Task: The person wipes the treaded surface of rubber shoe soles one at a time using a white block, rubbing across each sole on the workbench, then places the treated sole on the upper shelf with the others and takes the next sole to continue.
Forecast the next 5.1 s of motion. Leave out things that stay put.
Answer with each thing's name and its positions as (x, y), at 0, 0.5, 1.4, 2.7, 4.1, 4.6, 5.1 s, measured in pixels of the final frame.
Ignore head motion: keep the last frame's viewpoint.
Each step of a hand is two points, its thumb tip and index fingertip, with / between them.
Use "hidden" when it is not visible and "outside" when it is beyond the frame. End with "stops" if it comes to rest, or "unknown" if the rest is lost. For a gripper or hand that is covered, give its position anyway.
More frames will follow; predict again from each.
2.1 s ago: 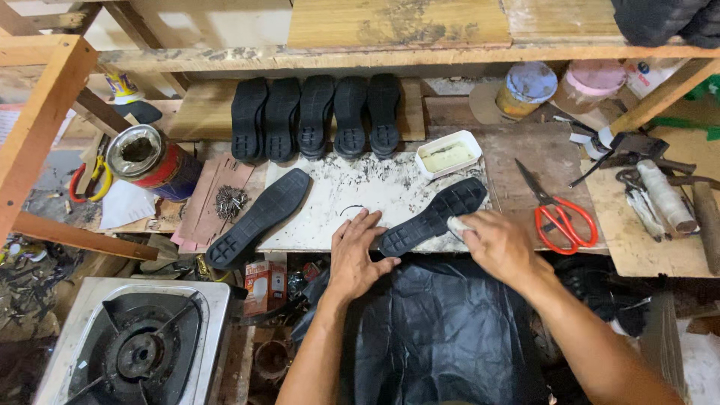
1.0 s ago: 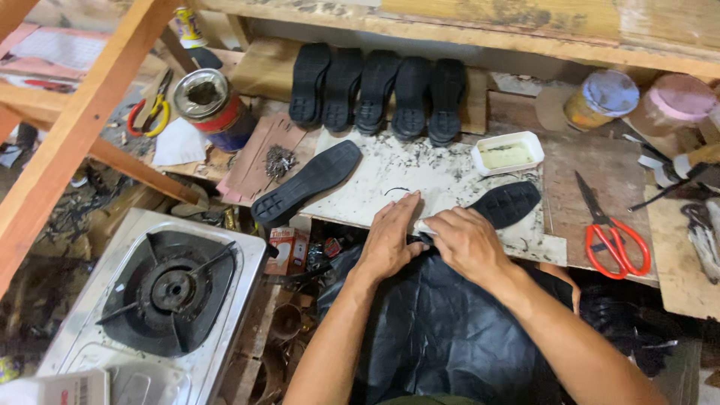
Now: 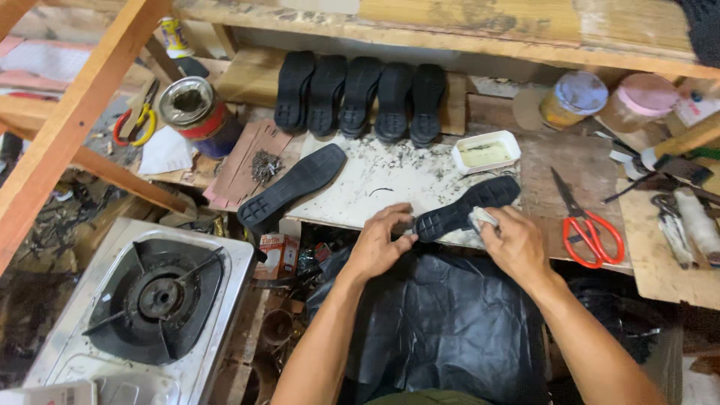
black rubber shoe sole: (464, 210) (471, 214) (457, 230) (429, 96) (428, 104) stops
white wiping block: (483, 218) (453, 240) (521, 175) (497, 289) outside (597, 402) (657, 348)
black leather-like sheet: (444, 324) (444, 324) (444, 324) (444, 324) (425, 355) (446, 361) (465, 329)
left hand: (412, 240)/(409, 221) (424, 249)/(420, 236) (422, 266)/(417, 249) (436, 123)/(419, 113) outside/(329, 376) outside/(369, 396) (384, 378)/(383, 357)
right hand: (484, 222)/(483, 211) (455, 243)/(454, 230) (519, 181)/(521, 170) (495, 291)/(497, 280) outside/(579, 402) outside/(598, 396) (612, 358)/(663, 334)

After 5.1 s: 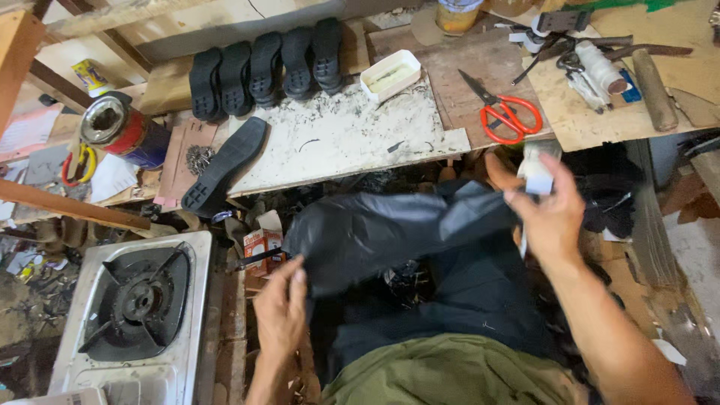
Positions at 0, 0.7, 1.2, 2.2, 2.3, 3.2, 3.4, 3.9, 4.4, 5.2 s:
black rubber shoe sole: (225, 163) (225, 163) (225, 163) (222, 155) (220, 150) (376, 146) stops
white wiping block: (538, 169) (561, 271) (406, 221) (425, 205) (421, 205) (405, 94) (370, 110) (390, 61) (373, 50) (373, 111)
black leather-like sheet: (399, 231) (404, 267) (374, 249) (373, 228) stops
left hand: (302, 275)/(299, 259) (349, 352)/(358, 333) (343, 312)/(325, 279) (186, 173)/(166, 157) (199, 152)/(175, 133) (341, 169)/(328, 154) (341, 170)/(328, 156) (334, 173)/(325, 151) (333, 168)/(322, 152) (339, 165)/(327, 149)
right hand: (507, 195)/(540, 155) (548, 281)/(563, 250) (402, 246)/(401, 218) (424, 226)/(422, 201) (421, 226)/(418, 202) (410, 92)/(412, 87) (367, 119)/(370, 106) (390, 66)/(394, 55) (377, 55)/(378, 45) (382, 109)/(380, 97)

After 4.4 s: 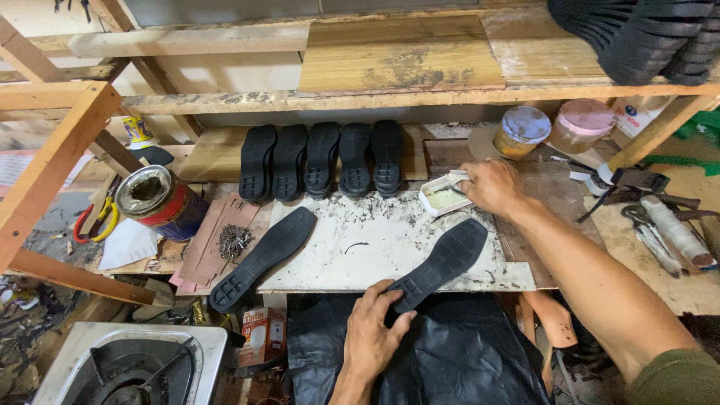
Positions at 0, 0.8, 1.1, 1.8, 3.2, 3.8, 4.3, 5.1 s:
white wiping block: (454, 180) (455, 250) (452, 246) (489, 233) (394, 303) (405, 289) (404, 308) (460, 264)
left hand: (411, 316)/(399, 292) (420, 316)/(406, 292) (416, 320)/(403, 296) (418, 322)/(406, 298) (392, 317)/(363, 273) (392, 313)/(372, 277) (390, 313)/(371, 275) (404, 311)/(393, 283)
right hand: (459, 186)/(459, 176) (468, 251)/(465, 236) (460, 249)/(456, 237) (491, 240)/(490, 225) (414, 308)/(392, 296) (415, 298)/(409, 281) (422, 312)/(398, 301) (464, 269)/(462, 257)

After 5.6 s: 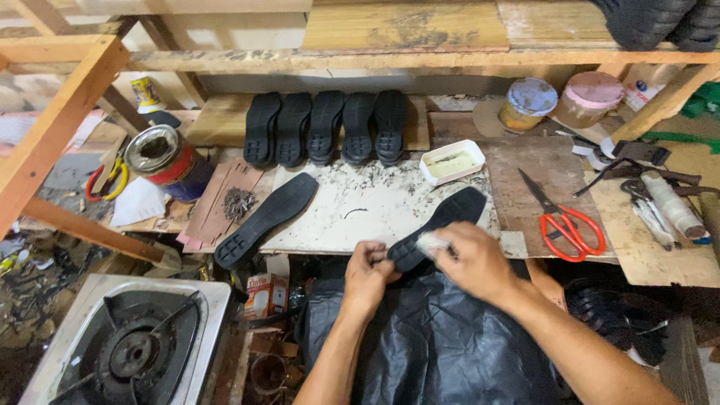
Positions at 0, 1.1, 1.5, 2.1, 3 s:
black rubber shoe sole: (436, 231) (447, 240) (401, 245) (370, 113) (371, 118)
white wiping block: (432, 243) (478, 231) (484, 289) (467, 288) (463, 292)
left hand: (388, 264)/(384, 247) (400, 285)/(395, 273) (359, 281)/(351, 261) (355, 143)/(343, 138) (268, 246)/(258, 216)
right hand: (435, 250)/(436, 236) (489, 244)/(480, 226) (482, 297)/(484, 284) (470, 295)/(470, 280) (465, 298)/(466, 282)

